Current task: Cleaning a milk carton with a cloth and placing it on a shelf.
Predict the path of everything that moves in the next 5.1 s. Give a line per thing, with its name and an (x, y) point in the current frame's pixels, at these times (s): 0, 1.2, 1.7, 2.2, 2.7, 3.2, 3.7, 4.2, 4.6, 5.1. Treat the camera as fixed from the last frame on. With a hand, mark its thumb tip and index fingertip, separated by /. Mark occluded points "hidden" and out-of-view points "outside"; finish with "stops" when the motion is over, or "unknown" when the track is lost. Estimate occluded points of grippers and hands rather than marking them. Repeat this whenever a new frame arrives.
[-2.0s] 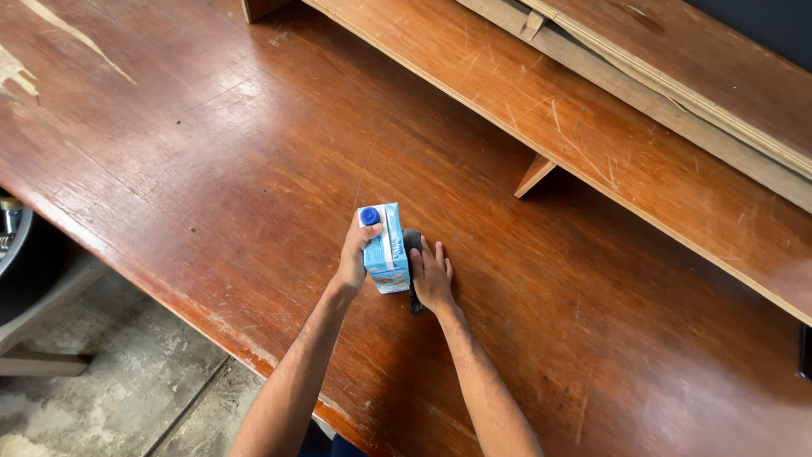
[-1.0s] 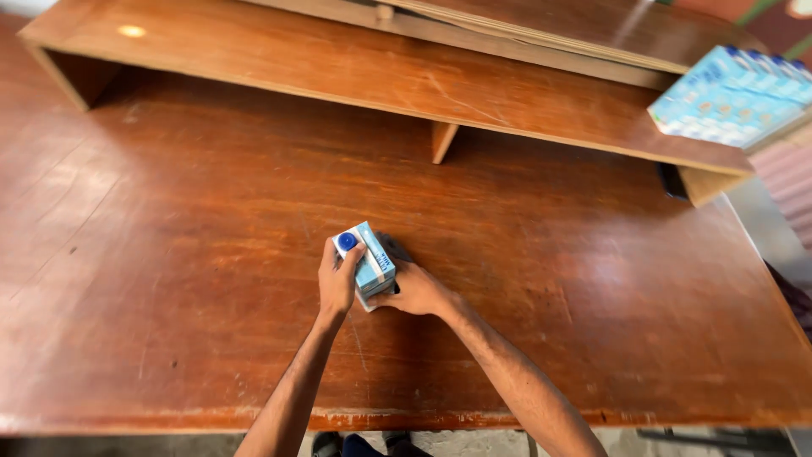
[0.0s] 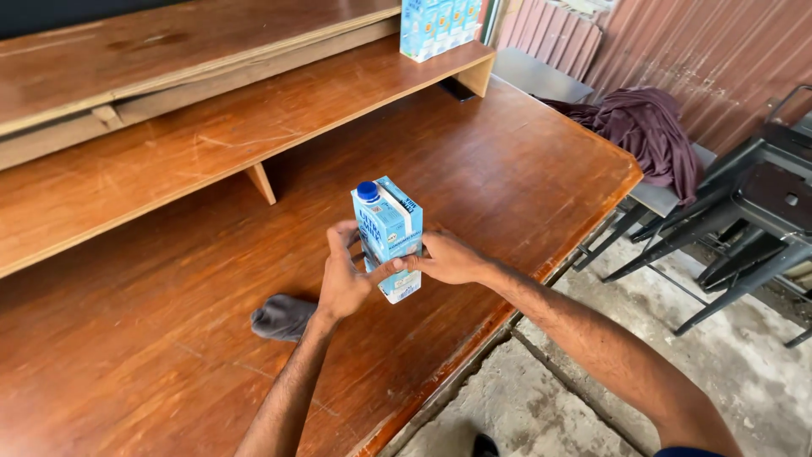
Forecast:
light blue milk carton: (388, 239) (546, 163) (501, 113) (477, 69) (454, 46) (430, 34) (409, 25) (400, 17) (396, 14) (398, 9)
left hand: (401, 265)/(357, 225) (543, 186)/(512, 152) (501, 139)/(478, 105) (474, 103)/(453, 71) (445, 97)/(427, 53) (422, 83)/(404, 40) (406, 74)/(385, 52) (399, 64)/(381, 51) (396, 59)/(378, 50) (395, 55)/(380, 39)
right hand: (397, 263)/(407, 257) (521, 203)/(515, 186) (486, 157)/(482, 137) (468, 108)/(466, 92) (451, 82)/(446, 67) (429, 70)/(424, 58) (412, 63)/(413, 61) (404, 61)/(406, 63) stops

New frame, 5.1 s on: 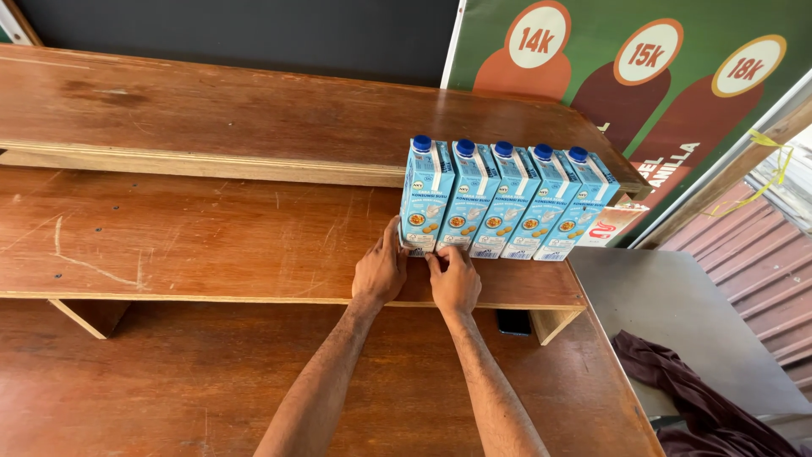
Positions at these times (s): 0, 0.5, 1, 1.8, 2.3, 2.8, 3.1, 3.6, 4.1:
left hand: (404, 249)/(396, 218) (403, 250)/(397, 217) (402, 252)/(395, 219) (402, 263)/(393, 234) (394, 293)/(393, 263) (350, 318)/(354, 281) (298, 342)/(299, 301) outside/(156, 416) outside
right hand: (427, 258)/(438, 258) (427, 258)/(437, 256) (425, 261)/(433, 260) (421, 269)/(430, 264) (409, 281)/(420, 268) (395, 291)/(397, 259) (368, 304)/(367, 262) (239, 418)/(236, 352) outside

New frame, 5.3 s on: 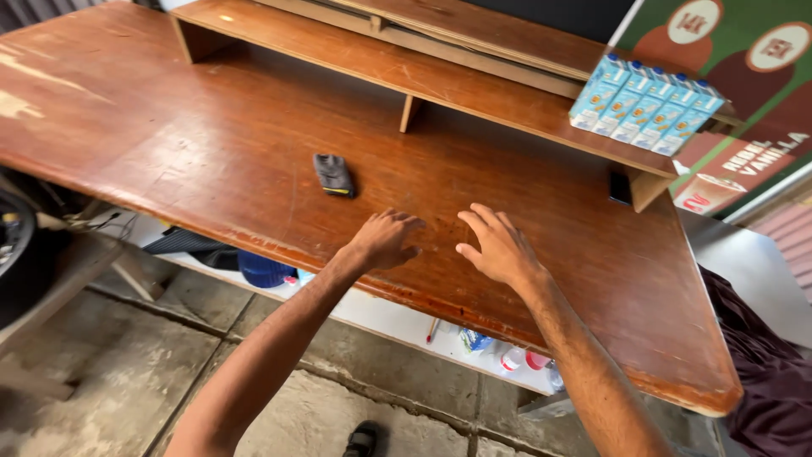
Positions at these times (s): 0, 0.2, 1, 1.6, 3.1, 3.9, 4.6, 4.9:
left hand: (415, 250)/(419, 226) (401, 262)/(403, 237) (258, 290)/(254, 266) (242, 316)/(242, 297) (338, 355)/(337, 343) (392, 315)/(396, 299) stops
right hand: (463, 247)/(464, 216) (445, 260)/(444, 228) (304, 274)/(295, 243) (274, 305)/(266, 281) (357, 348)/(351, 332) (411, 306)/(410, 291) (411, 297)/(415, 286) (412, 304)/(415, 292)

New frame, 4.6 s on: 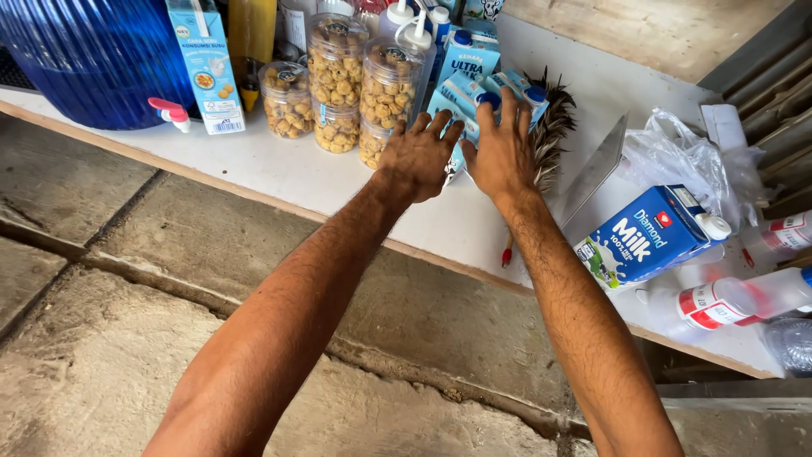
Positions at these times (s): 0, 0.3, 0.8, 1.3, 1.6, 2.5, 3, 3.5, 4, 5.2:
light blue milk carton: (459, 117) (469, 134) (407, 169) (67, 219) outside hidden hidden hidden hidden hidden
left hand: (441, 175)/(456, 124) (439, 171)/(450, 123) (380, 185)/(395, 121) (132, 216)/(126, 106) outside unknown
right hand: (466, 142)/(485, 109) (472, 157)/(487, 120) (440, 184)/(455, 140) (218, 216)/(215, 127) (50, 229)/outside unknown

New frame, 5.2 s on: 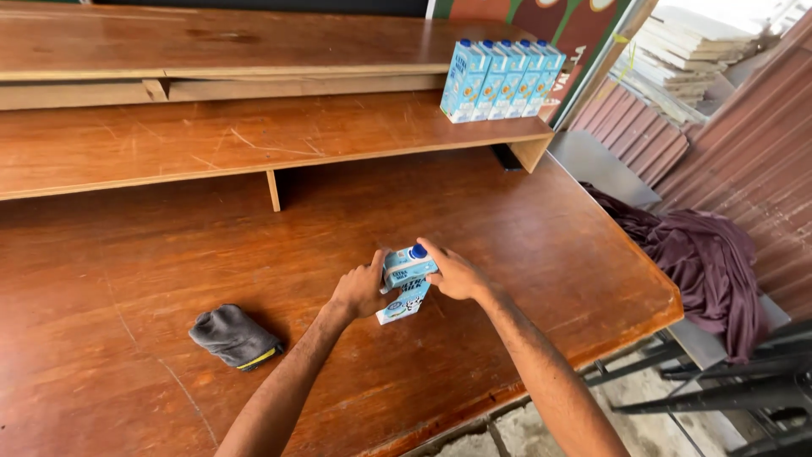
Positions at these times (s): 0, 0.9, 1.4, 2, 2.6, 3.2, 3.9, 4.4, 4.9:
dark grey cloth with yellow trim: (236, 336) (247, 341) (234, 339) (299, 338) (358, 330) (361, 334) (376, 322) (372, 330) (422, 332)
left hand: (396, 293)/(385, 262) (238, 329)/(222, 310) (241, 359)/(202, 337) (281, 329)/(298, 326) (350, 347)/(343, 309) (364, 347)/(361, 315) (342, 318)/(342, 308) (336, 299)/(339, 290) (402, 298)/(396, 284)
right hand: (430, 278)/(422, 240) (284, 328)/(266, 299) (247, 350)/(255, 320) (299, 353)/(302, 326) (352, 340)/(364, 321) (378, 319)/(377, 310) (410, 277)/(418, 271) (377, 325)/(394, 323) (403, 314)/(421, 290)

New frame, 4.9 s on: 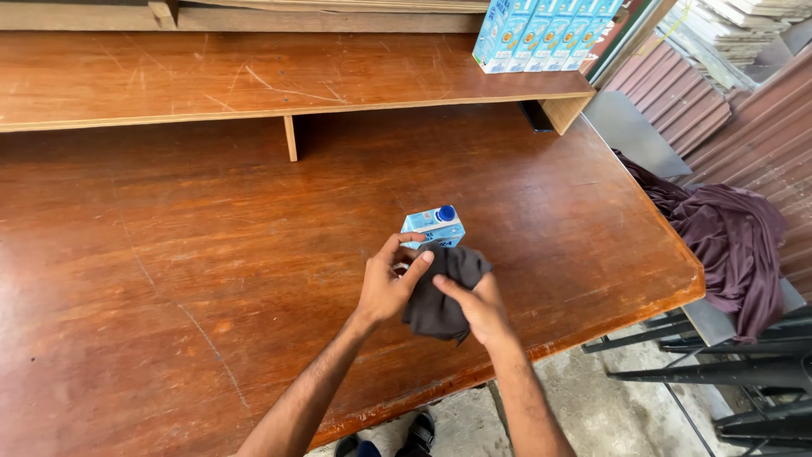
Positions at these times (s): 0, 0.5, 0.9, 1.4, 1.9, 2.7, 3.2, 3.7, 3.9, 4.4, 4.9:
dark grey cloth with yellow trim: (444, 292) (445, 210) (453, 209) (492, 210) (497, 219) (458, 184) (468, 203) (453, 227) (454, 232) (480, 266) (459, 221)
light blue milk carton: (433, 230) (427, 252) (433, 241) (450, 237) (455, 232) (433, 235) (426, 238) (442, 230) (442, 231) (444, 232) (424, 242)
left hand: (430, 257)/(423, 242) (431, 236)/(423, 210) (443, 247)/(426, 210) (477, 250)/(466, 209) (480, 243)/(467, 202) (460, 227)/(422, 195) (451, 231)/(415, 201) (443, 238)/(422, 211) (443, 240)/(424, 212) (466, 237)/(426, 210) (441, 240)/(421, 220)
right hand: (429, 274)/(447, 250) (421, 227)/(430, 203) (434, 202)/(447, 199) (477, 200)/(491, 200) (482, 216)/(479, 205) (454, 173)/(450, 172) (451, 212)/(456, 199) (431, 240)/(434, 225) (434, 245)/(440, 231) (475, 245)/(479, 250) (433, 239)/(441, 211)

